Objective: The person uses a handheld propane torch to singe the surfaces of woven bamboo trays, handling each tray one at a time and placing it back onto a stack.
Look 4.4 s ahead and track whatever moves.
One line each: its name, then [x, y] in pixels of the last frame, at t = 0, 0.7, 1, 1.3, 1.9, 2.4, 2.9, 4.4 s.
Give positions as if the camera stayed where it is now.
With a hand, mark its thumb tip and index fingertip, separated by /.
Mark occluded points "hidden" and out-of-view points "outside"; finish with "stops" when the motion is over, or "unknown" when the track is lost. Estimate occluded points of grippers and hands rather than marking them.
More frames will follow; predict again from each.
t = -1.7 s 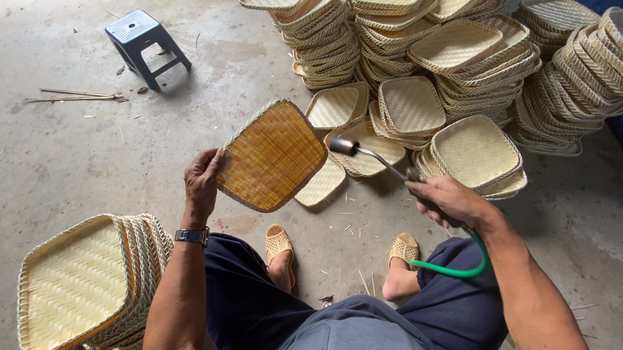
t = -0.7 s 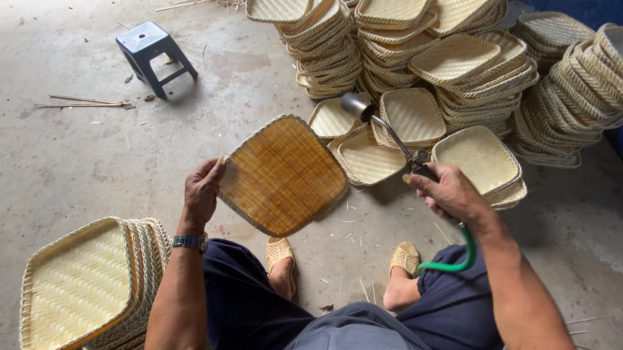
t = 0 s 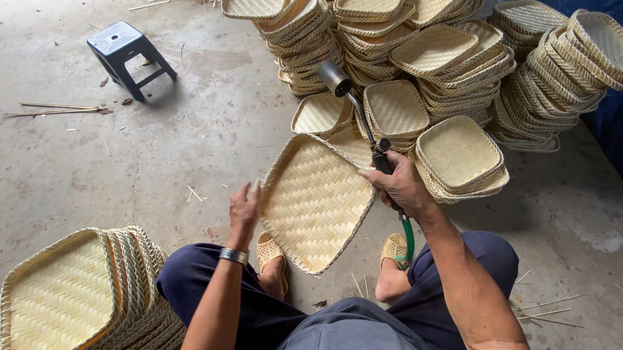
propane torch with green hose: [373, 142] [385, 166] [369, 177] [368, 178] [359, 179] [372, 172] [372, 170] [387, 151]
square woven bamboo tray: [316, 202] [289, 184] [278, 181] [271, 177] [271, 167] [244, 170] [246, 162] [336, 205]
left hand: [256, 188]/[249, 185] [265, 186]/[266, 175] [251, 185]/[252, 172] [227, 182]/[236, 174] [218, 180]/[228, 175] [210, 168]/[215, 162] [181, 170]/[193, 167] [254, 183]/[261, 166]
right hand: [364, 173]/[376, 174] [389, 187]/[394, 201] [376, 202]/[382, 214] [374, 201]/[380, 213] [367, 202]/[369, 207] [379, 189]/[393, 204] [384, 187]/[392, 201] [386, 187]/[382, 176]

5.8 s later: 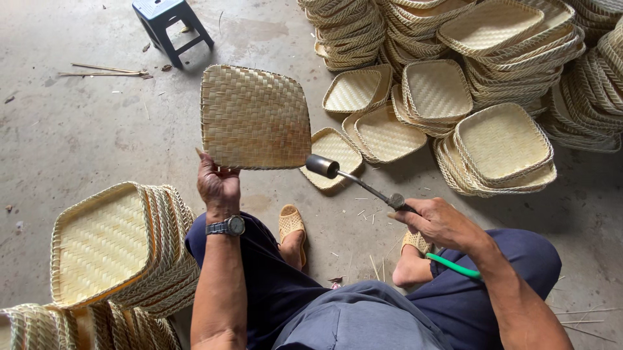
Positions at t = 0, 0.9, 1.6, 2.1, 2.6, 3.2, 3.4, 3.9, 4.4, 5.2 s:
propane torch with green hose: [384, 197] [390, 177] [415, 170] [413, 164] [409, 161] [411, 136] [433, 136] [414, 124] [402, 121] [400, 127]
square woven bamboo tray: [255, 118] [267, 122] [256, 125] [263, 141] [269, 140] [248, 117] [173, 110] [42, 153] [31, 215] [82, 245]
left hand: [199, 153]/[208, 142] [202, 149]/[213, 141] [176, 145]/[189, 140] [188, 136]/[200, 138] [203, 138]/[215, 135] [193, 142]/[202, 140] [152, 152]/[157, 145] [60, 229]/[57, 220] outside/[3, 307] [156, 247]/[158, 248]
right hand: [397, 212]/[405, 220] [402, 200]/[405, 213] [427, 185]/[434, 206] [426, 178]/[428, 196] [417, 172]/[422, 190] [420, 162]/[431, 183] [439, 154]/[441, 176] [421, 143]/[425, 158] [405, 135]/[410, 151] [407, 144]/[413, 157]

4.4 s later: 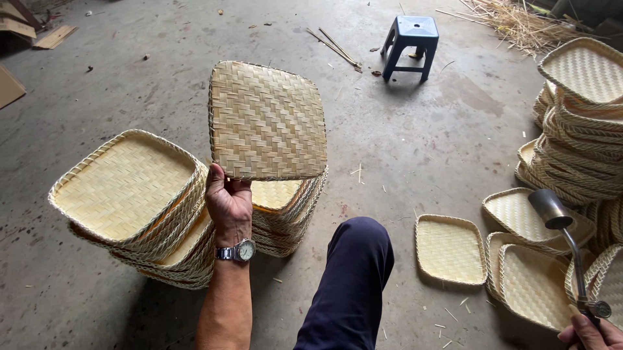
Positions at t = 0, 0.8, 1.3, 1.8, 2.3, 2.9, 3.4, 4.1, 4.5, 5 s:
propane torch with green hose: [582, 292] [573, 295] [567, 294] [583, 293] [591, 288] [578, 281] [586, 303] [579, 315] [558, 293] [586, 311]
square woven bamboo tray: [268, 122] [260, 157] [262, 160] [245, 166] stops
square woven bamboo tray: [451, 250] [451, 250] [451, 250] [451, 250] [451, 250] [400, 226] [436, 220] [462, 237] [444, 210] [448, 196]
left hand: [209, 167]/[216, 160] [290, 195]/[289, 197] [282, 199]/[286, 196] [342, 205]/[337, 187] [434, 274]/[422, 266] [389, 244]/[371, 240] [420, 225]/[417, 220] [446, 201]/[445, 200] [435, 170]/[438, 168] [414, 156]/[420, 152]
right hand: [574, 307]/[564, 326] [566, 316]/[561, 333] [560, 315]/[553, 334] [575, 314]/[565, 320] [575, 312]/[565, 326] [563, 302]/[557, 299] [571, 317]/[568, 317] [572, 333]/[564, 347] [554, 317]/[539, 335] [582, 339]/outside

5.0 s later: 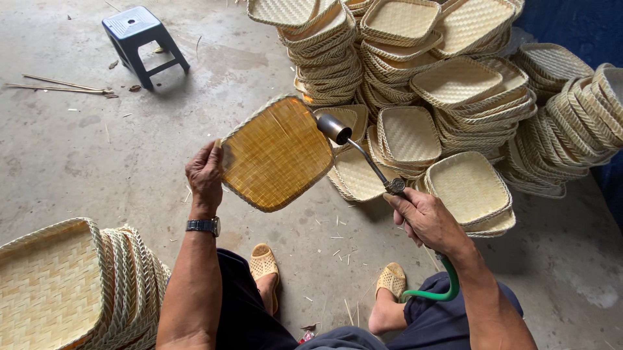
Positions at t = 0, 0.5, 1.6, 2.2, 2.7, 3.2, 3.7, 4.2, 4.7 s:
propane torch with green hose: [385, 180] [393, 188] [372, 200] [359, 210] [360, 190] [401, 154] [416, 151] [399, 172] [362, 194]
square woven bamboo tray: [275, 154] [273, 142] [262, 117] [265, 120] [279, 130] [310, 141] [339, 154] [338, 221] [312, 169]
left hand: [217, 147]/[220, 140] [204, 145]/[209, 138] [193, 144]/[202, 136] [200, 147]/[205, 137] [213, 151]/[220, 142] [240, 158]/[247, 150] [269, 158]/[275, 156] [298, 174]/[302, 170] [262, 157]/[271, 158]
right hand: [393, 200]/[397, 216] [401, 208]/[406, 226] [381, 225]/[378, 228] [372, 232]/[368, 227] [362, 209]/[361, 219] [374, 178]/[385, 190] [394, 179]/[401, 179] [394, 210]/[398, 198] [364, 220]/[370, 230]

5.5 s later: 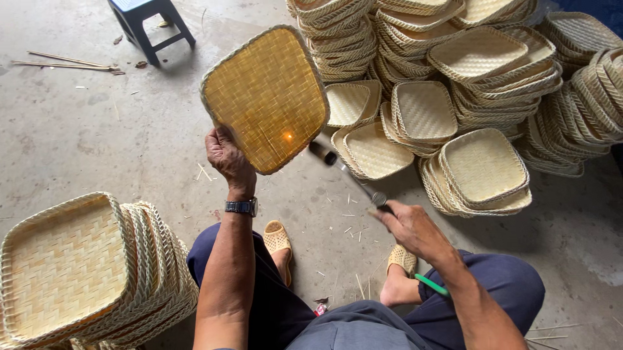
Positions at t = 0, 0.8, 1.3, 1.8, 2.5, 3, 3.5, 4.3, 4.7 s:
propane torch with green hose: [368, 192] [396, 173] [403, 170] [410, 165] [365, 160] [410, 147] [377, 158] [377, 189] [393, 178]
square woven bamboo tray: [266, 99] [268, 111] [276, 126] [279, 133] [299, 150] [327, 180] [344, 192] [296, 144] [293, 151]
left hand: [218, 129]/[228, 125] [210, 125]/[223, 127] [216, 121]/[229, 126] [222, 122]/[232, 127] [252, 127]/[254, 127] [276, 136]/[281, 134] [343, 168]/[347, 171] [285, 148]/[294, 155] [263, 145]/[265, 165]
right hand: [375, 218]/[383, 223] [402, 195]/[411, 213] [410, 190]/[417, 212] [415, 183]/[423, 205] [382, 179]/[382, 194] [398, 180]/[404, 175] [359, 189]/[374, 184] [383, 211]/[390, 223] [405, 195]/[406, 209]

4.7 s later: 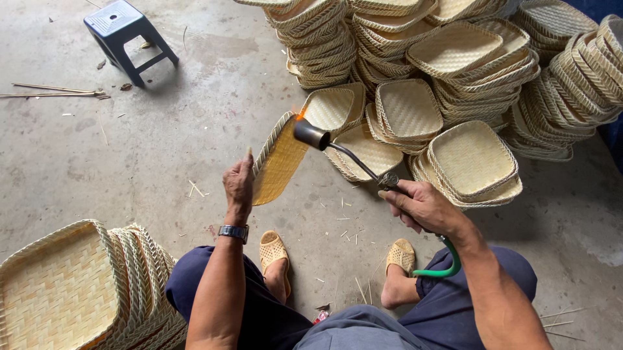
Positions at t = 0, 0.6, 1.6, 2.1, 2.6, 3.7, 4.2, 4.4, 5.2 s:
propane torch with green hose: [376, 177] [407, 162] [353, 172] [413, 156] [415, 172] [363, 149] [337, 174] [335, 179] [383, 185]
square woven bamboo tray: [278, 158] [285, 144] [284, 135] [262, 115] [248, 104] [280, 132] [268, 127] [261, 127] [237, 127]
left hand: [248, 155]/[252, 175] [228, 151]/[236, 153] [221, 148]/[233, 149] [206, 146]/[219, 134] [198, 146]/[213, 132] [230, 151]/[240, 147] [226, 152]/[236, 140] [222, 151]/[232, 137] [197, 159]/[204, 142]
right hand: [388, 193]/[392, 207] [413, 185]/[415, 197] [378, 196]/[382, 207] [425, 180]/[428, 195] [430, 197]/[429, 210] [374, 171]/[383, 186] [352, 193]/[358, 202] [350, 201]/[360, 209] [395, 204]/[406, 220]

